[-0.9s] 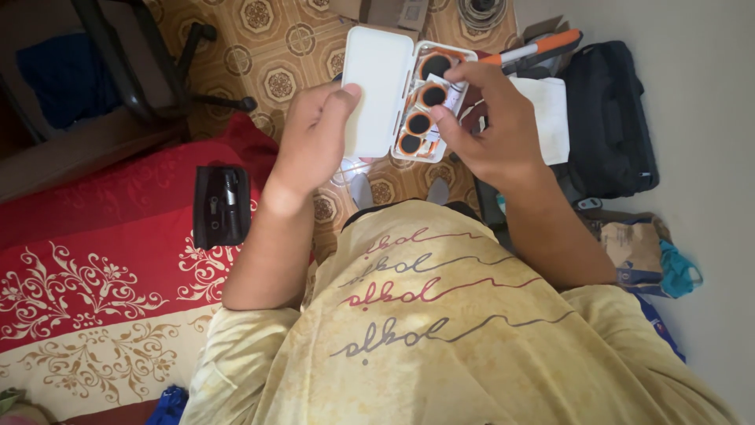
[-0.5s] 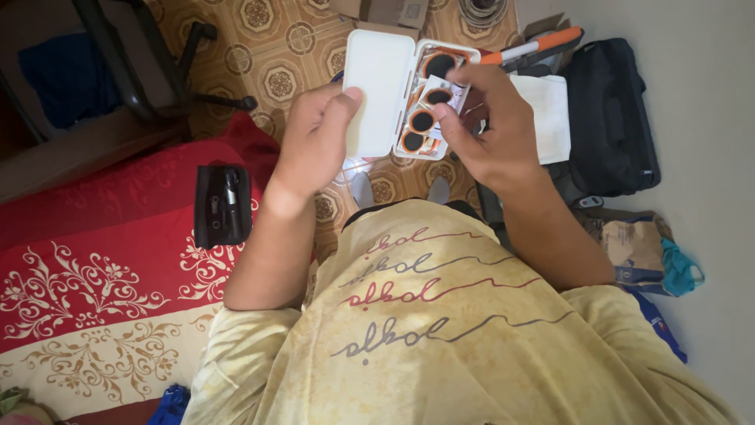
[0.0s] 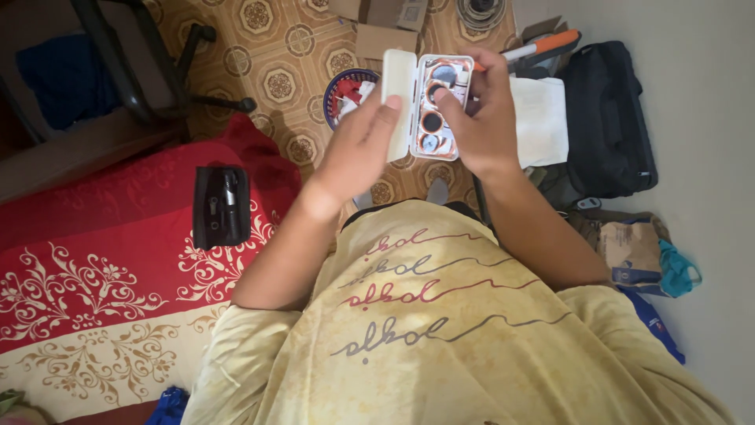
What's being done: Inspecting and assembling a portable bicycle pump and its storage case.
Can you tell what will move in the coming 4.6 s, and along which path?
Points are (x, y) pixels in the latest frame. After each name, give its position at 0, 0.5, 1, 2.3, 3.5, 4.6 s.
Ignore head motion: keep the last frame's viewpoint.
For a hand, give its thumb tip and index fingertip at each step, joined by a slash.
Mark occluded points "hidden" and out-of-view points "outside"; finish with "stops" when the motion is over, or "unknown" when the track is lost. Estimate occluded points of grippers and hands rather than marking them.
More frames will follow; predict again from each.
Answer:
white plastic patch kit box: (429, 106) (419, 104) (415, 108) (248, 169) (249, 194) (272, 225)
black tool storage case: (222, 207) (222, 207) (222, 207) (168, 201) (178, 223) (181, 234)
left hand: (392, 100)/(399, 67) (436, 136)/(421, 61) (427, 117)/(403, 83) (186, 203)/(178, 199) (204, 233)/(197, 236) (210, 233)/(204, 221)
right hand: (440, 94)/(470, 51) (458, 81)/(438, 63) (435, 87)/(423, 74) (247, 166)/(257, 163) (252, 194)/(255, 179) (267, 217)/(264, 208)

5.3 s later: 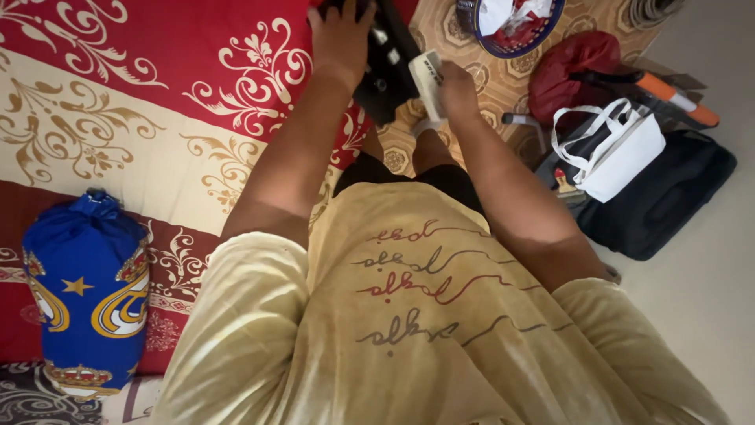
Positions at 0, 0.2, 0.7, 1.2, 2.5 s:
white plastic patch kit box: (428, 85) (417, 106) (367, 82) (343, 83) (334, 97)
black tool storage case: (383, 59) (388, 57) (344, 62) (351, 69) (351, 79)
left hand: (359, 51)/(369, 1) (351, 43)/outside (326, 79)/(309, 46) (318, 69)/(313, 65) (311, 88)/(311, 65)
right hand: (442, 68)/(435, 64) (432, 73)/(426, 74) (378, 89)/(382, 68) (352, 74)/(348, 61) (346, 118)/(328, 87)

